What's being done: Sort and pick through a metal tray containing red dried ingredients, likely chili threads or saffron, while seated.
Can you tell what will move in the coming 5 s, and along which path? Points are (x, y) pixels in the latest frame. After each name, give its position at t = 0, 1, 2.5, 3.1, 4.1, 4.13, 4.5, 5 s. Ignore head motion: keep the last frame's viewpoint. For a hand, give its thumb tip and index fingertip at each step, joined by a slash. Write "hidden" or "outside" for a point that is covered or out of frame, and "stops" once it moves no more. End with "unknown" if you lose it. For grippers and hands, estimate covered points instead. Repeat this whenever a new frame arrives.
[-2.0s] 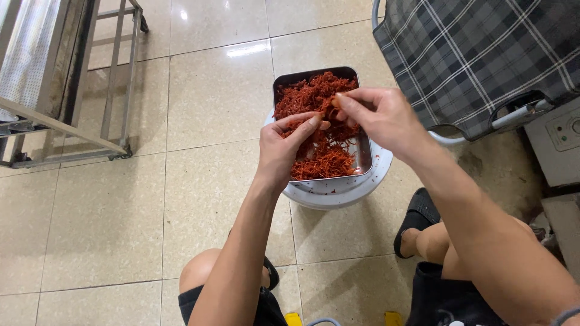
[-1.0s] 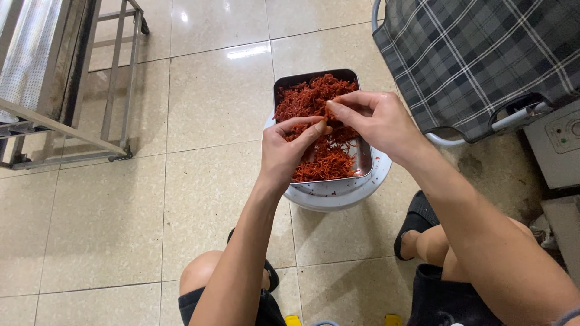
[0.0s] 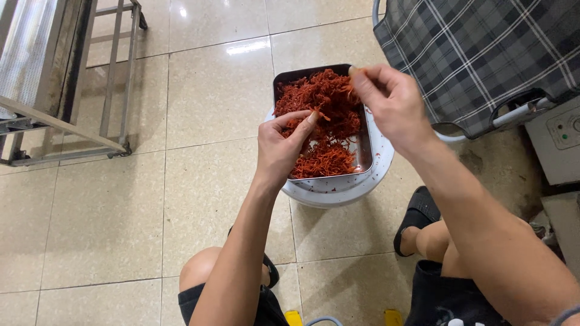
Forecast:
clump of red dried shreds: (321, 116) (321, 113) (319, 128) (320, 116) stops
left hand: (313, 118)/(316, 114) (314, 117)/(317, 111) (318, 134)/(318, 128) (314, 122)/(313, 115) (320, 127)/(320, 120) stops
right hand: (355, 76)/(348, 82) (341, 99)/(339, 93) (323, 125)/(327, 129) (345, 92)/(339, 100) (324, 118)/(328, 116) stops

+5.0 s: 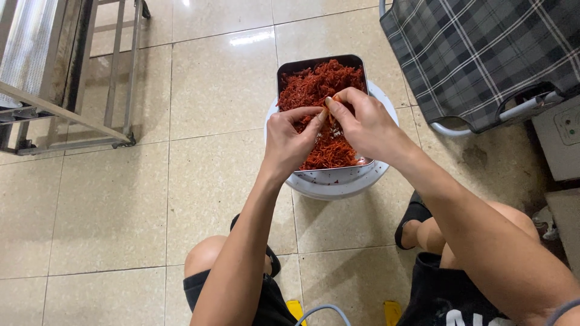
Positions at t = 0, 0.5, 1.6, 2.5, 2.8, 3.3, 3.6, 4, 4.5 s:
clump of red dried shreds: (326, 106) (325, 106) (318, 115) (322, 138) hidden hidden hidden hidden hidden
left hand: (323, 114)/(324, 108) (324, 114)/(324, 105) (311, 115)/(310, 111) (302, 145)/(305, 141) (316, 119)/(317, 130) (289, 95)/(319, 99) (291, 92)/(323, 100) (291, 95)/(322, 99) (290, 92)/(322, 95)
right hand: (330, 103)/(334, 106) (328, 104)/(333, 101) (349, 92)/(343, 104) (343, 139)/(333, 129) (341, 134)/(335, 125) (307, 137)/(312, 110) (327, 101)/(323, 99) (320, 116)/(324, 109) (327, 106)/(323, 98)

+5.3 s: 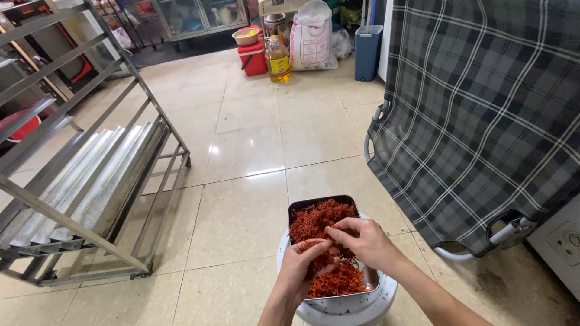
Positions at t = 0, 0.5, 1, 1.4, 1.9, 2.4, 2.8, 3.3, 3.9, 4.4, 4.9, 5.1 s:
handful of red dried shreds: (321, 258) (317, 251) (318, 250) (314, 251) (317, 247) (317, 245) (318, 242) (317, 249) stops
left hand: (322, 243)/(329, 243) (316, 232)/(323, 236) (324, 235)/(328, 232) (315, 234)/(319, 233) (322, 232)/(327, 229) (320, 229)/(323, 223) (326, 233)/(326, 224) (318, 234)/(327, 227) (307, 231)/(323, 220) (318, 233)/(324, 228) stops
right hand: (331, 232)/(332, 235) (329, 231)/(326, 234) (329, 226)/(332, 230) (343, 215)/(341, 225) (332, 220)/(333, 232) (338, 217)/(336, 229) (332, 227)/(334, 232) (328, 231)/(327, 221) (322, 233)/(323, 234) (339, 212)/(338, 215) (336, 218)/(335, 221) (342, 211)/(339, 215)

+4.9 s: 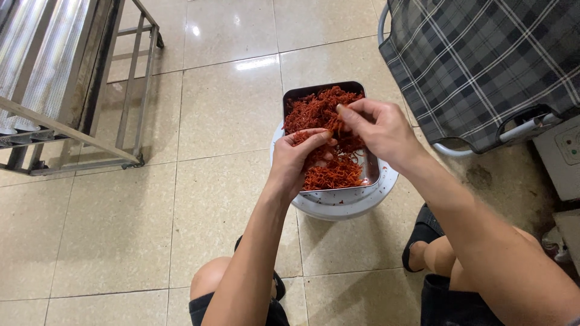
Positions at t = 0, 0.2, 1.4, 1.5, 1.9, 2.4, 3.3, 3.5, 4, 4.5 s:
left hand: (323, 135)/(327, 131) (319, 132)/(326, 129) (313, 127)/(325, 126) (314, 128)/(325, 124) (324, 133)/(330, 128) (323, 130)/(328, 127) (324, 130)/(328, 126) stops
right hand: (342, 116)/(339, 119) (350, 107)/(345, 112) (332, 128)/(334, 125) (340, 117)/(340, 118) (337, 117)/(336, 119) (337, 120)/(334, 120) (343, 113)/(336, 120) (336, 119)/(331, 129) stops

